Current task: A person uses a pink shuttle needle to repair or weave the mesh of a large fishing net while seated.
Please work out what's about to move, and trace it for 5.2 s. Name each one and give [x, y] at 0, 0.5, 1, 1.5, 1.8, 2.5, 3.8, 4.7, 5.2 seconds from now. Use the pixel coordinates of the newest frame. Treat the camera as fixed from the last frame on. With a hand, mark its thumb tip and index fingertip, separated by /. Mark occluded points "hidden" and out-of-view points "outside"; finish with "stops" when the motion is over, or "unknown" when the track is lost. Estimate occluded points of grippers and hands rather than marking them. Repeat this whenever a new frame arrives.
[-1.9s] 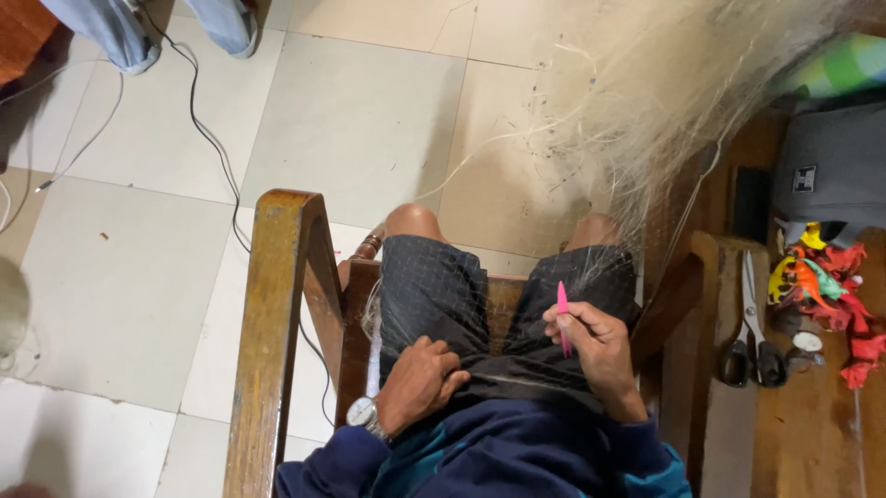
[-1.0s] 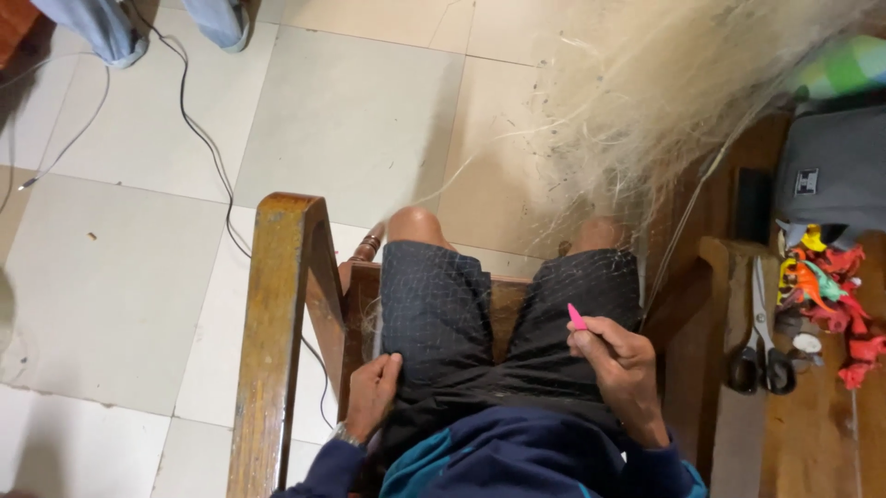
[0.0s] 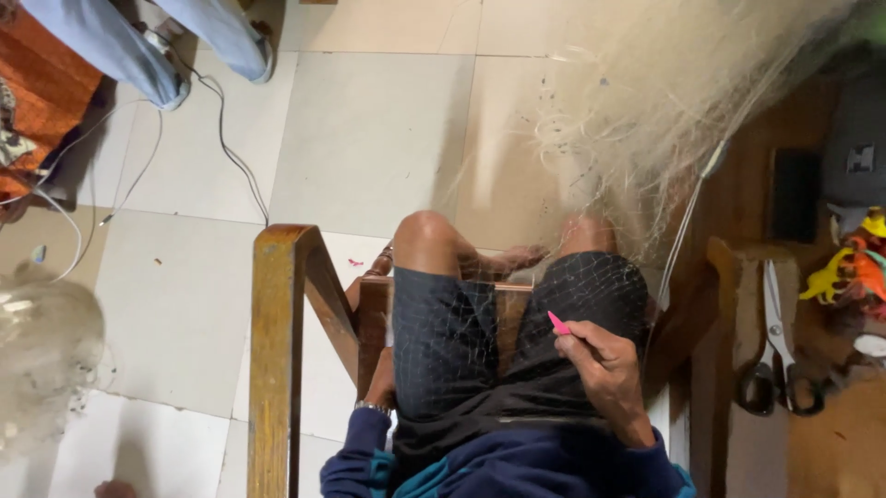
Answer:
pink shuttle needle: [565, 331] [535, 352] [480, 405] [341, 471] [333, 472] [334, 474] [277, 459] [266, 475] [260, 483]
large translucent fishing net: [651, 118] [663, 101] [614, 114] [567, 124] [528, 132] [528, 130] [516, 143] [490, 139] [478, 144]
left hand: [405, 363]/[404, 376] [406, 355]/[411, 368] [379, 354]/[381, 336] [454, 285]/[445, 290] [425, 285]/[413, 290] [448, 288]/[434, 284] [456, 340]/[458, 335] [447, 334]/[449, 316] [437, 329]/[456, 331]
right hand: [560, 339]/[550, 336] [535, 357]/[529, 356] [479, 404]/[472, 398] [334, 476]/[359, 471] [329, 472]/[346, 465] [337, 469]/[337, 461] [275, 453]/[291, 448] [232, 493]/[257, 483] [252, 494]/[282, 484]

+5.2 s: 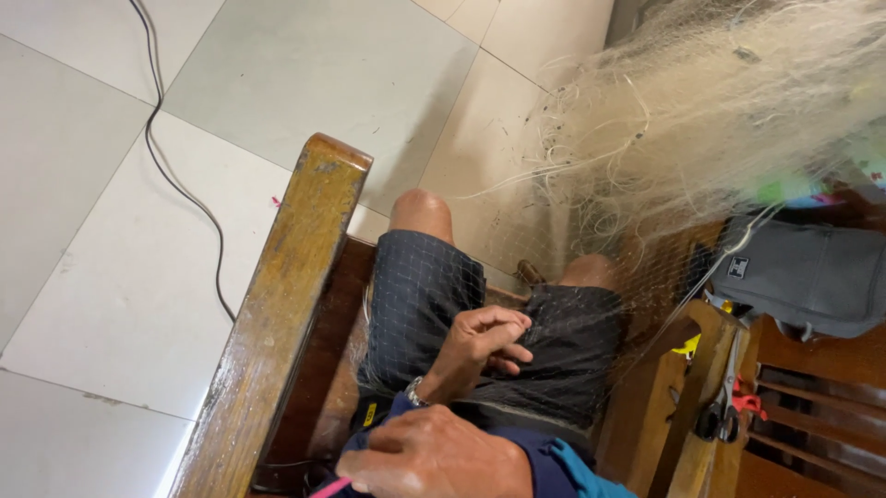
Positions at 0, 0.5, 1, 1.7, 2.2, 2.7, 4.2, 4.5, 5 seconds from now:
pink shuttle needle: [341, 484] hidden hidden [567, 313] [522, 330] hidden hidden hidden [251, 404]
left hand: [518, 322]/[528, 328] [521, 300]/[530, 314] [489, 320]/[491, 318] [503, 337]/[492, 327] [493, 344]/[490, 324] [490, 328]/[482, 318] [478, 317]/[469, 313] [483, 324]/[475, 323] [486, 336]/[476, 324]
right hand: outside/[361, 486] outside outside [603, 317]/[571, 306] [523, 322]/[513, 322] outside outside outside [265, 412]/[242, 396]

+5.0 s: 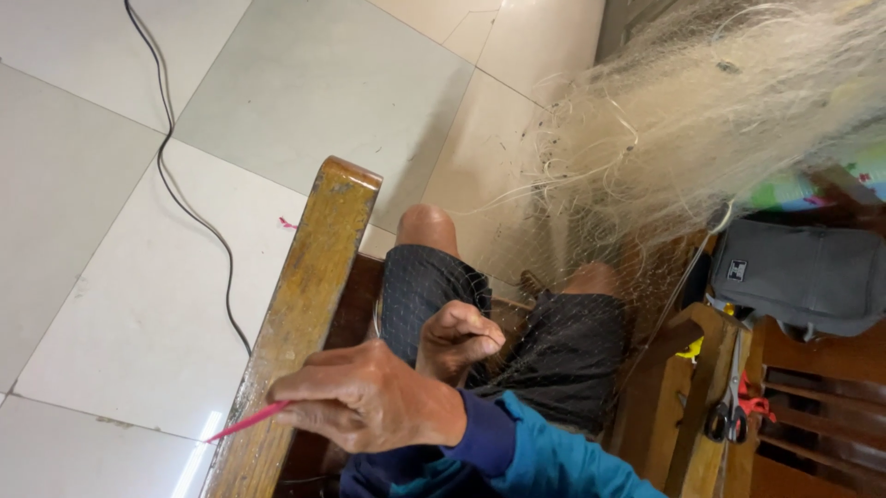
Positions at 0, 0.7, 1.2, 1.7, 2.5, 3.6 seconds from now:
pink shuttle needle: [277, 408] [393, 393] [526, 339] [527, 347] [492, 323] [586, 304]
left hand: [493, 343]/[484, 331] [486, 333]/[469, 340] [483, 332]/[466, 340] [488, 335]/[469, 341] [506, 338]/[486, 341] [517, 339]/[496, 344]
right hand: [290, 415]/[268, 402] [304, 462]/[304, 460] [547, 345]/[535, 326] [542, 360]/[532, 335] [499, 330]/[492, 325] [580, 314]/[561, 308]

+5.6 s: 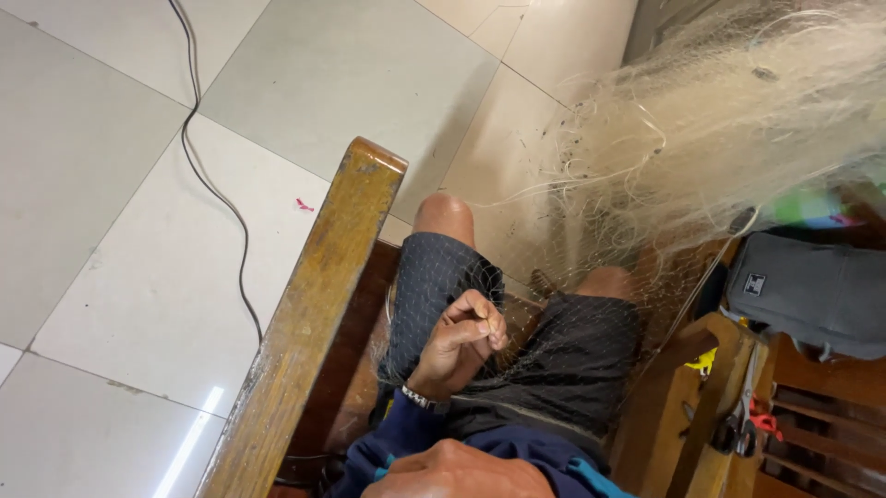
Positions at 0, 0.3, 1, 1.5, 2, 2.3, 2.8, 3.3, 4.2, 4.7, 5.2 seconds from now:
pink shuttle needle: hidden [355, 492] [369, 484] [338, 459] [550, 314] [552, 315] [504, 316] [505, 341] [508, 396] [547, 343] [564, 347]
large translucent fishing net: [678, 166] [679, 167] [684, 165] [684, 164] [683, 169] [690, 165] [694, 163] [695, 163] [698, 168] [707, 166] [706, 168]
left hand: [488, 323]/[482, 318] [497, 332]/[489, 324] [477, 318]/[477, 309] [488, 324]/[488, 322] [493, 305]/[493, 312] [489, 300]/[496, 313] [506, 318]/[501, 316] [492, 298]/[500, 321] [509, 321]/[507, 321] [514, 317]/[514, 311] [519, 320]/[518, 307]
right hand: outside/[346, 493] outside [379, 493]/[354, 482] [391, 433]/[350, 413] [565, 317]/[560, 309] [563, 317]/[562, 314] [511, 320]/[503, 314] outside [494, 387]/[501, 366] [535, 330]/[536, 325] [550, 328]/[551, 334]

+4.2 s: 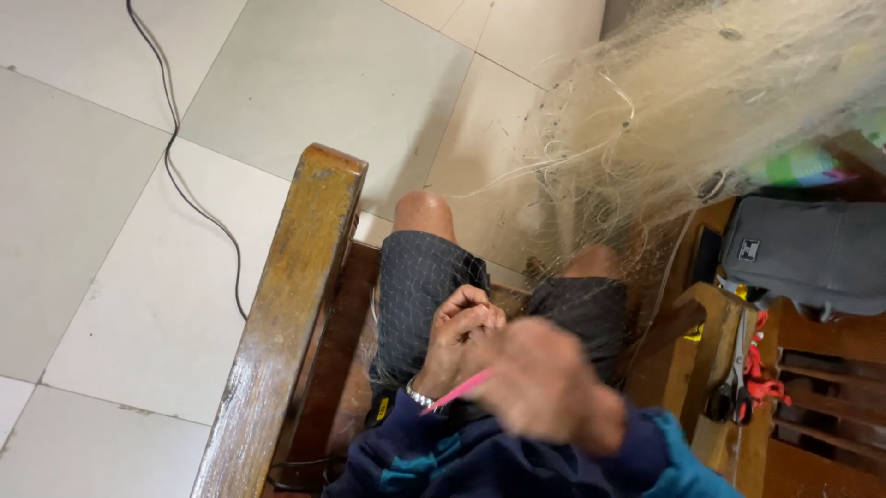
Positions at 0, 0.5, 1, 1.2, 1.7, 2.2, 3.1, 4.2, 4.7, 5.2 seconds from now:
pink shuttle needle: [476, 382] [526, 327] [542, 328] [540, 329] [570, 344] hidden hidden hidden [553, 352] [502, 341]
large translucent fishing net: [656, 136] [666, 133] [665, 135] [666, 135] [666, 133] [662, 136] [677, 132] [660, 134] stops
left hand: [487, 308]/[485, 308] [491, 303]/[491, 298] [497, 306]/[496, 293] [501, 311]/[498, 297] [489, 302]/[489, 295] [471, 303]/[475, 303] [524, 321]/[519, 307] [501, 335]/[508, 347] [501, 328]/[515, 340] [507, 340]/[503, 343]
right hand: [463, 374]/[467, 352] [514, 315]/[514, 309] [527, 311]/[528, 317] [524, 312]/[526, 319] [553, 348]/[539, 333] outside [400, 484]/outside outside/[405, 482] [565, 361]/[560, 345] [518, 346]/[510, 333]

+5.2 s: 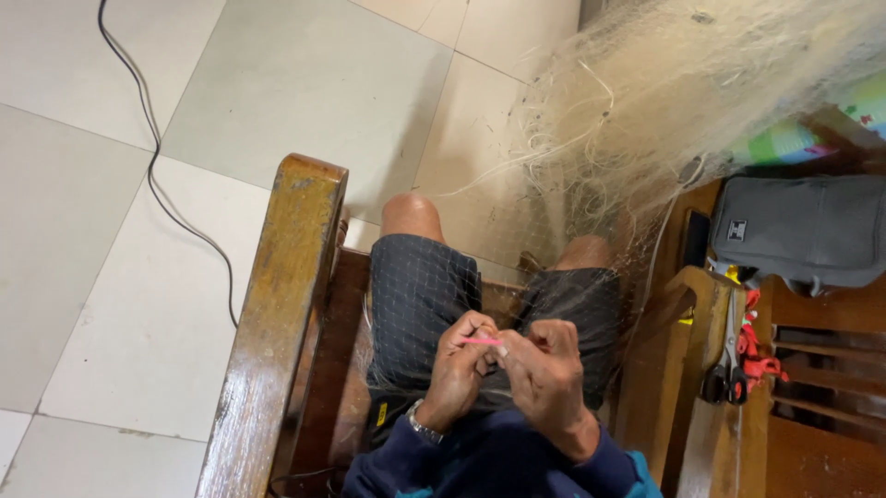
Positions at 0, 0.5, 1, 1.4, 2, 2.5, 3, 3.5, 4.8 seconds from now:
pink shuttle needle: [491, 342] [384, 435] [342, 437] [332, 446] [328, 453] [325, 443] [324, 443] [541, 268] [539, 362]
large translucent fishing net: [638, 122] [643, 125] [631, 123] [623, 124] [617, 124] [623, 123] [622, 122] [628, 130] [642, 123]
left hand: [498, 340]/[494, 344] [486, 341]/[484, 335] [487, 338]/[489, 345] [477, 332]/[479, 345] [472, 329]/[472, 340] [472, 331]/[471, 337] [471, 327]/[472, 336] [486, 338]/[484, 336] [508, 339]/[506, 347]
right hand: [507, 345]/[499, 333] [376, 485]/[342, 454] [322, 462]/[306, 453] outside/[287, 468] outside/[285, 476] [296, 496]/[278, 469] [299, 490]/[280, 469] [537, 269]/[531, 264] [550, 347]/[531, 350]

